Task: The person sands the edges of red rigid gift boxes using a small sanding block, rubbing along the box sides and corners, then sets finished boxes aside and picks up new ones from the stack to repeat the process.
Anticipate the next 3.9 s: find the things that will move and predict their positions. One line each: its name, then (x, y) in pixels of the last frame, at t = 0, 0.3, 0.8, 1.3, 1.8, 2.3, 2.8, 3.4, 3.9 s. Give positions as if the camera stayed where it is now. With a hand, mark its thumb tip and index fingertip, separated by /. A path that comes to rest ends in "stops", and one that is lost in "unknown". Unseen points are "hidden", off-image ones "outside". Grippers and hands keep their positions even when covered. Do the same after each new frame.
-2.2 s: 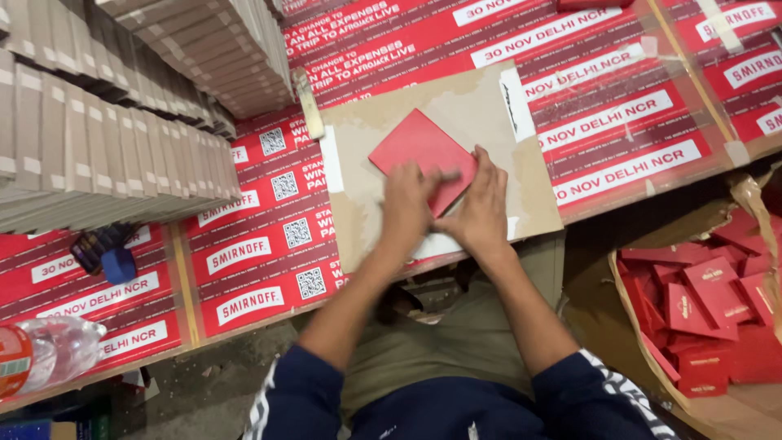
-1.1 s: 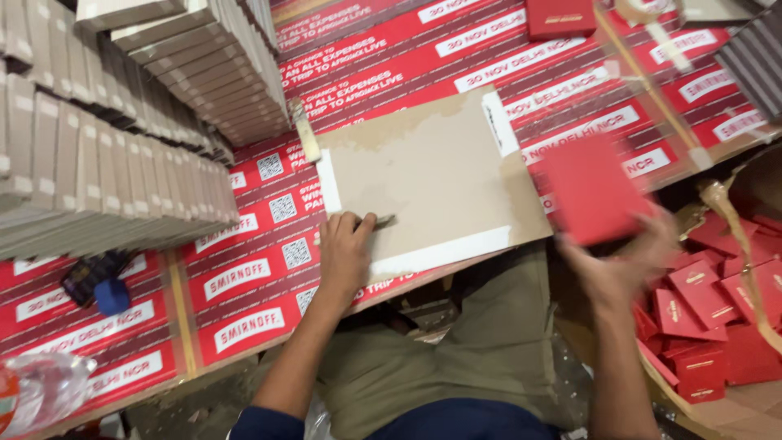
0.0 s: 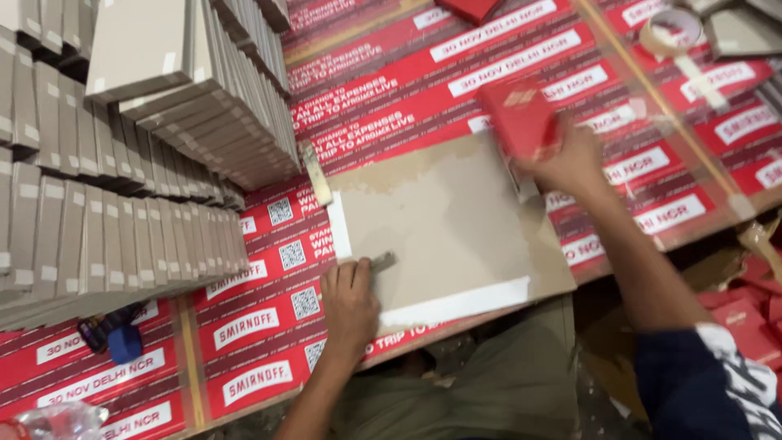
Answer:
small grey sanding block: (380, 263) (389, 257) (433, 213) (412, 257) (428, 223) (374, 269) (428, 240) (421, 282) (390, 225)
red gift box: (519, 117) (464, 261) (462, 263) (464, 267) (465, 268) (436, 237) (431, 226) (441, 231) (434, 270)
left hand: (364, 286)/(367, 259) (370, 276)/(376, 259) (409, 228)/(426, 212) (400, 271)/(419, 256) (408, 227)/(424, 216) (359, 290)/(369, 266) (419, 263)/(421, 243) (420, 313)/(422, 276) (370, 243)/(381, 222)
right hand: (515, 164)/(541, 132) (465, 280)/(502, 223) (471, 226)/(479, 223) (468, 222)/(461, 212) (464, 219)/(457, 212) (460, 214)/(456, 213) (451, 227)/(456, 215) (470, 225)/(469, 216) (440, 314)/(446, 274)

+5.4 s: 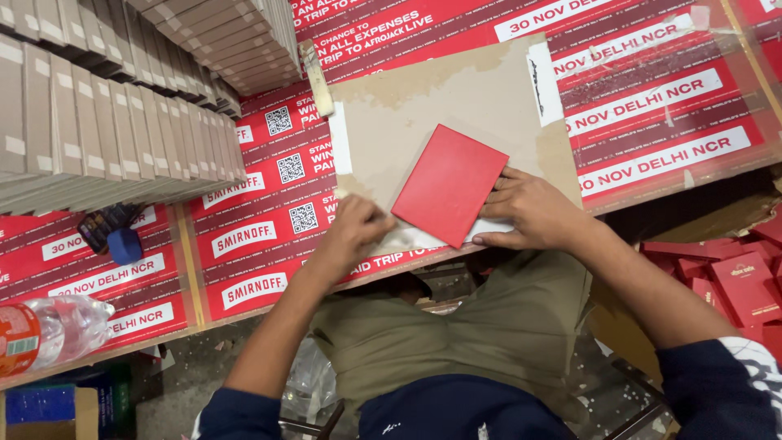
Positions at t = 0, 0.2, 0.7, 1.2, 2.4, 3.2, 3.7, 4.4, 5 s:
small grey sanding block: (393, 225) (365, 212) (437, 143) (450, 174) (304, 186) (400, 174) (433, 168) (413, 167) (391, 165)
red gift box: (450, 185) (443, 178) (395, 182) (394, 181) (452, 152) (420, 162) (414, 158) (415, 159) (431, 166)
left hand: (382, 236)/(393, 223) (355, 227)/(369, 207) (422, 168)/(425, 151) (427, 208)/(442, 177) (322, 197)/(330, 191) (403, 187)/(412, 169) (413, 199)/(435, 154) (440, 259)/(473, 225) (377, 203)/(380, 149)
right hand: (480, 240)/(474, 214) (461, 247)/(456, 211) (409, 252)/(410, 222) (411, 254)/(416, 218) (479, 122)/(462, 130) (430, 212)/(437, 167) (436, 195)/(444, 174) (433, 194)/(440, 169) (434, 185)/(454, 164)

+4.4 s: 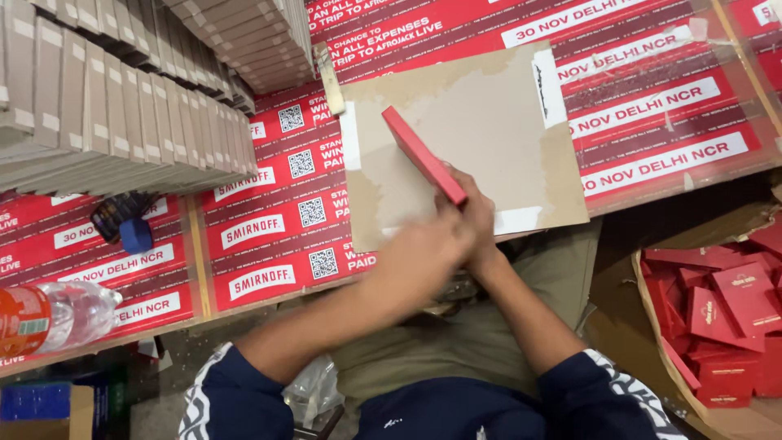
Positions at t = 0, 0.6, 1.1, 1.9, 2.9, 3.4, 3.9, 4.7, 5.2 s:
small grey sanding block: (423, 158) (402, 154) (378, 95) (417, 123) (382, 108) (391, 102) (402, 97) (394, 81) (374, 78)
red gift box: (423, 156) (439, 161) (427, 153) (428, 154) (446, 140) (436, 139) (436, 148) (411, 135) (411, 133)
left hand: (446, 252)/(479, 219) (387, 191)/(393, 138) (362, 126)/(384, 87) (396, 179)/(417, 123) (374, 152)/(384, 98) (460, 248)/(490, 196) (387, 145)/(404, 86) (373, 130)/(394, 65) (376, 127)/(378, 62)
right hand: (440, 191)/(447, 166) (442, 179)/(461, 159) (438, 181)/(450, 165) (435, 185)/(450, 156) (450, 172)/(471, 148) (446, 182)/(449, 178) (447, 173)/(468, 154) (423, 165)/(436, 156) (428, 169)/(435, 150)

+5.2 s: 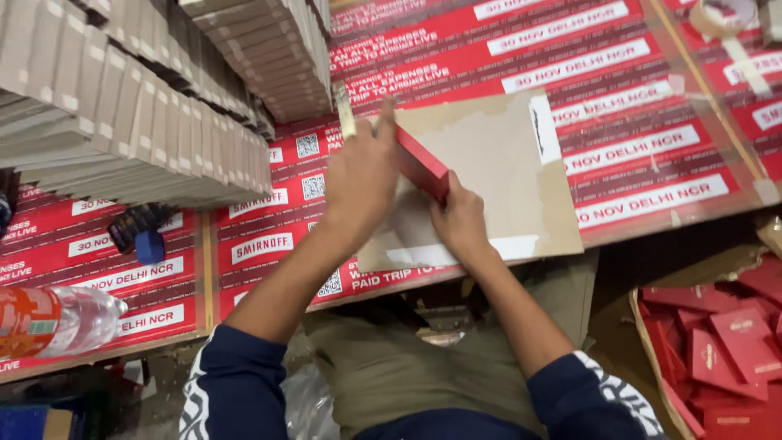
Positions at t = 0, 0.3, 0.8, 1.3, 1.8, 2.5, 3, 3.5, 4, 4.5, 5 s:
small grey sanding block: (389, 110) (488, 205) (463, 169) (404, 114) (479, 200) (456, 164) (404, 101) (470, 216) (409, 159) (406, 155) (415, 162)
red gift box: (418, 163) (419, 153) (444, 161) (440, 171) (438, 167) (446, 170) (448, 175) (555, 186) hidden hidden hidden
red gift box: hidden hidden (435, 57) (435, 57) (435, 57) (435, 57) (435, 57) (435, 57) (435, 57) (417, 54) (463, 190)
left hand: (387, 153)/(393, 97) (452, 241)/(483, 198) (457, 178)/(460, 155) (390, 127)/(399, 113) (456, 243)/(486, 195) (436, 190)/(458, 142) (389, 135)/(411, 88) (446, 251)/(479, 208) (399, 186)/(413, 150) (395, 187)/(403, 147) (398, 176)/(402, 161)
right hand: (433, 196)/(440, 179) (428, 194)/(441, 179) (456, 191)/(472, 177) (450, 198)/(465, 183) (448, 209)/(461, 185) (456, 189)/(478, 176) (454, 191)/(475, 184) (558, 199)/(626, 197) (597, 188)/(625, 182) (423, 72)/(451, 62) (503, 185)/(500, 183)

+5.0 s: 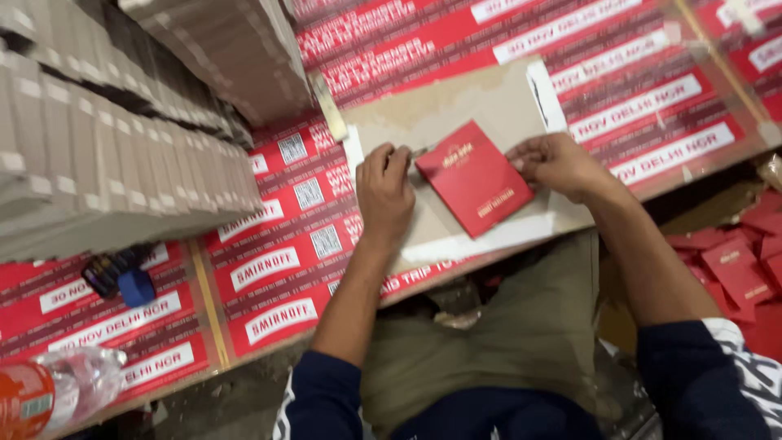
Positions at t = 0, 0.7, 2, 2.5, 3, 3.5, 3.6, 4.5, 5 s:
small grey sanding block: (417, 153) (444, 195) (479, 216) (471, 120) (448, 139) (479, 165) (478, 191) (404, 170) (389, 154)
red gift box: (474, 177) (465, 179) (454, 170) (453, 178) (454, 180) (456, 177) (456, 175) (457, 140) (462, 155)
left hand: (400, 170)/(403, 154) (424, 207)/(436, 191) (465, 236)/(461, 214) (468, 149)/(463, 142) (436, 149)/(440, 141) (465, 174)/(477, 156) (462, 204)/(472, 185) (398, 192)/(396, 174) (377, 169)/(381, 153)
right hand: (509, 163)/(504, 161) (476, 177)/(489, 173) (467, 180)/(470, 173) (473, 190)/(474, 165) (464, 186)/(464, 173) (465, 223)/(502, 164) (463, 221)/(506, 168) (476, 166)/(477, 151) (455, 218)/(460, 178)

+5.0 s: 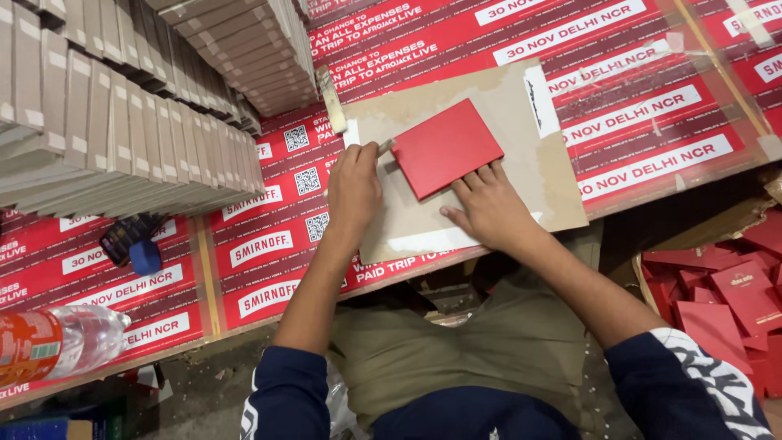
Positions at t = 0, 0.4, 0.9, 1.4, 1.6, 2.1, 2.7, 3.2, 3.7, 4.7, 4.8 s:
small grey sanding block: (384, 147) (430, 186) (401, 143) (426, 104) (448, 115) (510, 149) (458, 91) (451, 159) (501, 173) (487, 160) (441, 146)
red gift box: (447, 148) (446, 145) (447, 147) (445, 144) (442, 148) (445, 150) (445, 147) (488, 153) (474, 160) stops
left hand: (372, 160)/(376, 145) (418, 203)/(425, 184) (382, 155)/(393, 135) (448, 122)/(444, 118) (494, 117)/(492, 109) (494, 160)/(508, 141) (441, 109)/(448, 95) (451, 178)/(442, 174) (485, 187)/(496, 168) (463, 174)/(478, 162) (441, 163)/(441, 153)
right hand: (444, 212)/(452, 175) (445, 214)/(451, 171) (442, 220)/(451, 171) (441, 222)/(452, 174) (441, 219)/(453, 173) (442, 222)/(446, 172) (446, 219)/(456, 179) (492, 178)/(520, 158) (495, 202)/(541, 167) (504, 219)/(548, 164) (504, 201)/(540, 154)

